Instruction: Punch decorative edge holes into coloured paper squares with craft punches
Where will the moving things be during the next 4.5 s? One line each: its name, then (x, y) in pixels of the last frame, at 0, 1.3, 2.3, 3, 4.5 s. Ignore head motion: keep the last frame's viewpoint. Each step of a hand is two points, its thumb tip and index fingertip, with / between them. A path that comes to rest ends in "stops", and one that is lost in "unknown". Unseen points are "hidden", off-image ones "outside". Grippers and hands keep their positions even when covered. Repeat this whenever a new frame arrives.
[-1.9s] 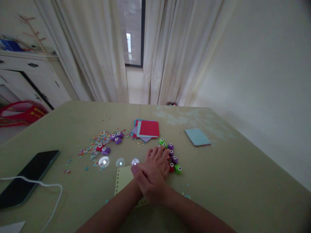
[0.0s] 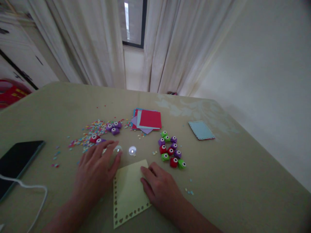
yellow paper square: (131, 192) (136, 186) (142, 208) (139, 210) (138, 204)
purple craft punch: (101, 141) (164, 172) (160, 172) (159, 177) (159, 175)
left hand: (118, 154)/(118, 144) (134, 182)/(135, 162) (144, 184)/(141, 184) (142, 174)/(140, 183) (143, 174)/(141, 183)
right hand: (143, 180)/(140, 173) (166, 171)/(160, 173) (162, 172)/(156, 172) (158, 184)/(155, 177) (158, 182)/(154, 168)

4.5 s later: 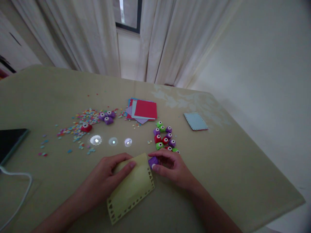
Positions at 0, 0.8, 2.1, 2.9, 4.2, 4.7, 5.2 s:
yellow paper square: (131, 188) (134, 189) (133, 189) (134, 190) (141, 216) stops
purple craft punch: (154, 162) (147, 165) (147, 166) (147, 167) hidden (150, 168) (161, 156)
left hand: (138, 161)/(136, 169) (137, 164)/(136, 168) (135, 175)/(141, 161) (135, 174)/(141, 161) (169, 151)/(171, 145) (150, 136)/(156, 131) (123, 162)/(125, 149)
right hand: (152, 168)/(148, 155) (143, 168)/(146, 160) (149, 169)/(148, 163) (150, 170)/(148, 164) (172, 146)/(171, 146) (165, 154)/(164, 150) (161, 155)/(154, 152)

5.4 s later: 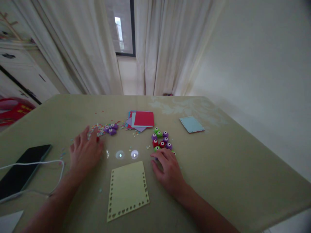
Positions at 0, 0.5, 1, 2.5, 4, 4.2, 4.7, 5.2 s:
yellow paper square: (128, 190) (128, 190) (127, 188) (132, 189) (131, 190) (131, 190) (132, 190) (131, 180)
red craft punch: (97, 138) (143, 167) (150, 167) (148, 169) (146, 169) (146, 169) (146, 169) hidden
left hand: (101, 137)/(99, 131) (139, 166)/(145, 156) (133, 173)/(132, 159) (140, 170)/(138, 177) (136, 182)/(142, 168) (136, 181)/(143, 167) (140, 176)/(144, 164) (167, 154)/(172, 143)
right hand: (154, 161)/(150, 157) (136, 176)/(138, 168) (138, 175)/(146, 167) (137, 177)/(145, 165) (148, 173)/(145, 168) (147, 173)/(145, 168) (150, 171)/(146, 164) (169, 149)/(171, 146)

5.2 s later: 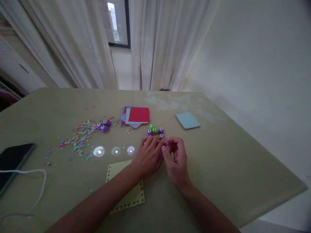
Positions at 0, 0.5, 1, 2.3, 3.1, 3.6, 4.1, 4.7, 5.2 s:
yellow paper square: (126, 186) (126, 186) (126, 186) (127, 187) (127, 195) (127, 197) (126, 200) (126, 202) (126, 203)
left hand: (163, 150)/(168, 139) (162, 155)/(167, 145) (157, 144)/(161, 138) (130, 177)/(132, 165) (130, 176)/(133, 180) (131, 179)/(135, 180) (131, 179)/(135, 180) (130, 179)/(135, 183) (131, 179)/(137, 184)
right hand: (165, 146)/(167, 142) (162, 147)/(163, 143) (163, 146)/(164, 142) (138, 144)/(135, 142) (133, 171)/(133, 164) (132, 172)/(134, 170) (134, 170)/(135, 170) (134, 178)/(132, 171) (135, 177)/(134, 172)

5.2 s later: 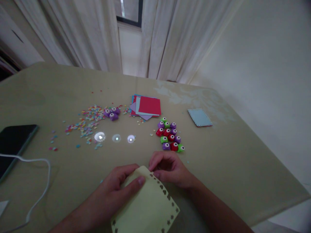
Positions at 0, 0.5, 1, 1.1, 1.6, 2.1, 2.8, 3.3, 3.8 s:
yellow paper square: (145, 205) (145, 205) (144, 206) (144, 206) (144, 206) (141, 204) (137, 197) (141, 195) (137, 188)
purple craft punch: (114, 116) (114, 116) (114, 116) (114, 116) (114, 116) (114, 116) (114, 116) (107, 115) (124, 124)
left hand: (147, 176)/(148, 179) (147, 180)/(147, 181) (145, 178)/(147, 182) (145, 179)/(147, 181) (144, 182)/(143, 186) (143, 180)/(143, 178) (137, 169)/(143, 160) (146, 188)/(148, 173) (139, 176)/(145, 160)
right hand: (153, 176)/(150, 170) (153, 175)/(151, 173) (152, 176)/(153, 176) (151, 175)/(152, 176) (154, 177)/(154, 174) (155, 173)/(154, 172) (131, 138)/(130, 140) (105, 119)/(104, 120) (122, 127)/(120, 125)

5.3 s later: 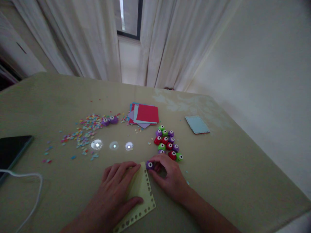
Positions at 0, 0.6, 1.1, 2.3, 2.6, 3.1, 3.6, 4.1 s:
yellow paper square: (137, 196) (136, 199) (136, 197) (138, 211) (138, 211) (138, 211) (138, 211) (143, 202)
left hand: (135, 192)/(140, 167) (136, 192)/(142, 169) (137, 192)/(143, 170) (158, 162)/(166, 150) (172, 155)/(180, 139) (170, 159)/(179, 145) (173, 157)/(178, 147) (138, 174)/(139, 162)
right hand: (151, 170)/(149, 165) (150, 170)/(145, 164) (151, 172)/(145, 166) (172, 158)/(167, 157) (183, 153)/(178, 153) (179, 154)/(174, 153) (180, 154)/(177, 152) (147, 175)/(146, 169)

